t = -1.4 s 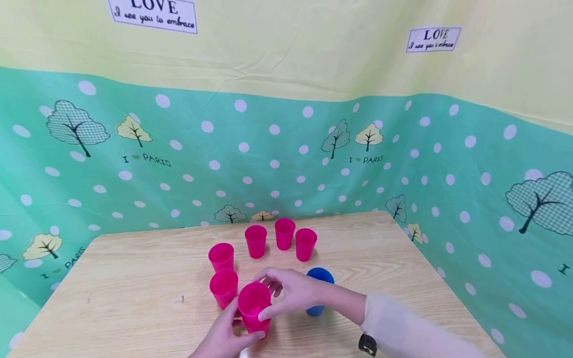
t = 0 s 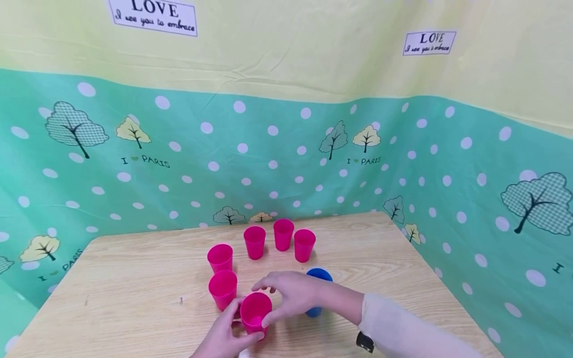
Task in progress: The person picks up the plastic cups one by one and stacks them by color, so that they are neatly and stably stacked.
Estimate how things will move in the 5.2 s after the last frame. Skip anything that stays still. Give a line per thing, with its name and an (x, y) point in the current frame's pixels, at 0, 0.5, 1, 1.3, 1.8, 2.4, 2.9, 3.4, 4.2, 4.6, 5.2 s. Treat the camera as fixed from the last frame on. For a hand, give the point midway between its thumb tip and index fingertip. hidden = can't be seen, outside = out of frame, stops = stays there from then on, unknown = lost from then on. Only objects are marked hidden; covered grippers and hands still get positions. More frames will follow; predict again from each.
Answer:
pink plastic cup: (304, 245) (304, 245) (304, 245) (304, 245) (304, 245) (304, 246) (299, 240) (286, 241) (270, 253) (261, 267) (258, 290)
right hand: (253, 310) (268, 271) (292, 239) (300, 237) (303, 239) (302, 245) (296, 238) (284, 239) (268, 253) (260, 266) (254, 289)

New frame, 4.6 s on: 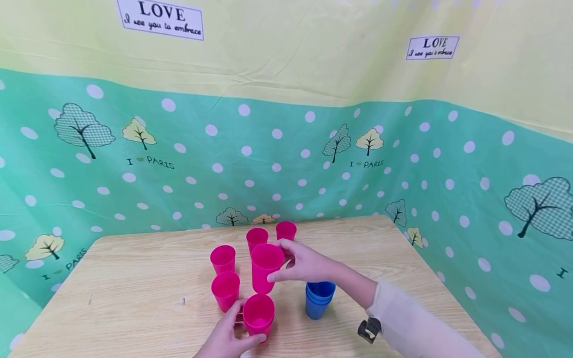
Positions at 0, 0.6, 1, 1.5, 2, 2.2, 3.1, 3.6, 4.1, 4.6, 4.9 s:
pink plastic cup: (265, 267) (261, 291) (259, 295) (257, 306) stops
right hand: (264, 267) (258, 290) (257, 294) (254, 306) (254, 312) (254, 313) (268, 261) (289, 229) stops

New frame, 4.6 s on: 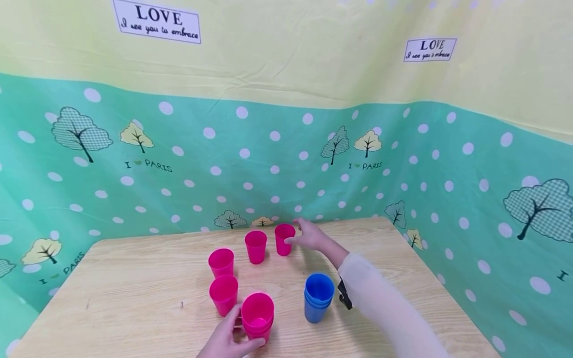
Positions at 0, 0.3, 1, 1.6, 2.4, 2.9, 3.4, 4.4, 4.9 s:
pink plastic cup: (285, 240) (284, 239) (285, 239) (285, 240) (291, 238) (289, 239) (287, 240) (277, 250) (273, 266)
right hand: (286, 232) (285, 233) (285, 234) (284, 235) (291, 232) (290, 231) (289, 233) (280, 241) (275, 259)

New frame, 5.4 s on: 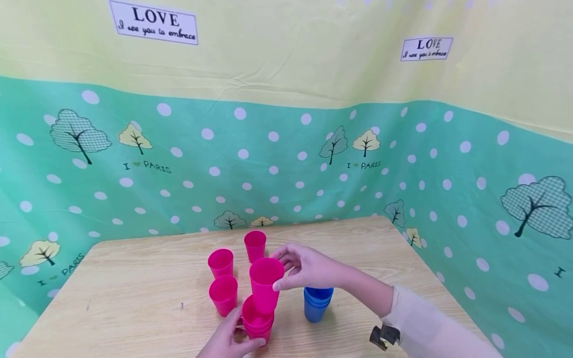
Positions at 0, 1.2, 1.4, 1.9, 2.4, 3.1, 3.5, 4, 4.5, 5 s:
pink plastic cup: (266, 283) (256, 306) stops
right hand: (269, 275) (257, 302) (258, 303) (257, 305) (257, 309) (256, 292) (245, 248) (242, 230) (245, 235) (247, 239)

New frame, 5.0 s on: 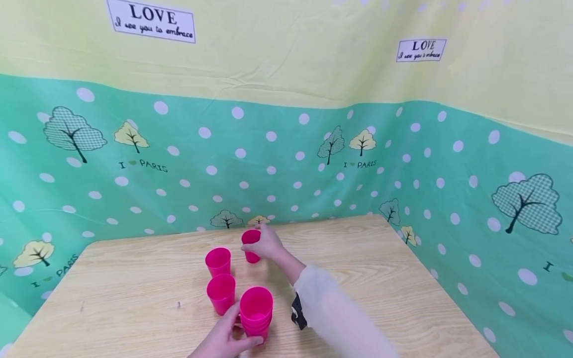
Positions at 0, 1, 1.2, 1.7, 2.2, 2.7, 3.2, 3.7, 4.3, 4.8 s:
pink plastic cup: (252, 246) (253, 244) (252, 244) (251, 242) (245, 239) (243, 235) (237, 237) (237, 240) (239, 256) (250, 276)
right hand: (245, 238) (249, 241) (249, 242) (248, 240) (241, 235) (238, 230) (232, 232) (232, 236) (235, 249) (247, 271)

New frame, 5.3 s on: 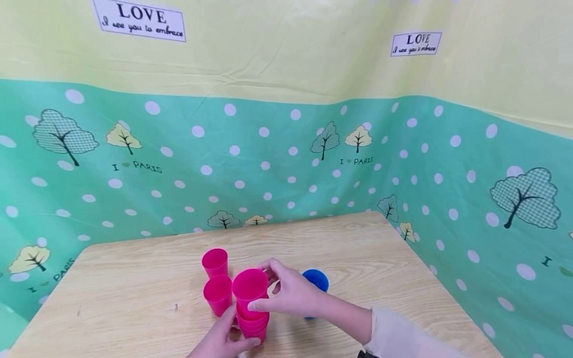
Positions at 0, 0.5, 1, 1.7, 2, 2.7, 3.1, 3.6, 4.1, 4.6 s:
pink plastic cup: (251, 292) (252, 303) stops
pink plastic cup: (218, 295) (218, 295) (218, 295) (218, 295) (218, 295) (218, 295) (218, 295) (219, 295) (211, 285) (211, 269)
left hand: (253, 324) (254, 325) (254, 326) (247, 330) (227, 338) (197, 306) (210, 291) (218, 291) (209, 281) (207, 266)
right hand: (247, 290) (249, 305) (251, 315) (250, 318) (251, 319) stops

